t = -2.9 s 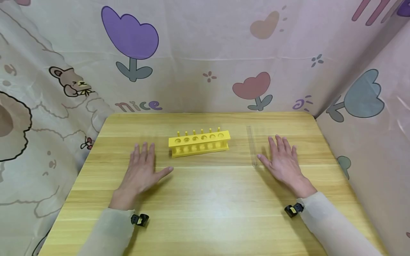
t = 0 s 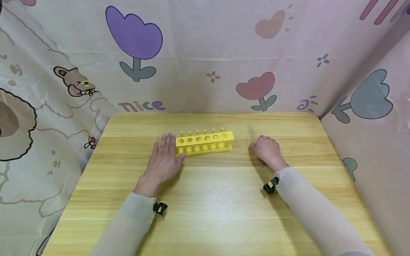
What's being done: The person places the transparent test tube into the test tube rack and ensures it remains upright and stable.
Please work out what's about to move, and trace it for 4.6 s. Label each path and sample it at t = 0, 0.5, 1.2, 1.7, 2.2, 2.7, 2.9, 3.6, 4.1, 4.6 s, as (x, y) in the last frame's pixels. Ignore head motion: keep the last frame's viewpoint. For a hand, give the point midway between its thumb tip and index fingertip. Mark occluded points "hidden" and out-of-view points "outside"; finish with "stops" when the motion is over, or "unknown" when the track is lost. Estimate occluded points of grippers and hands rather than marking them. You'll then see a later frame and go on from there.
transparent test tube: (255, 146) (264, 133) (257, 133) (234, 124) (221, 124) (217, 126) (217, 129) (216, 133) stops
right hand: (254, 148) (260, 132) (252, 132) (227, 123) (216, 125) (213, 131) (214, 133) (213, 136) stops

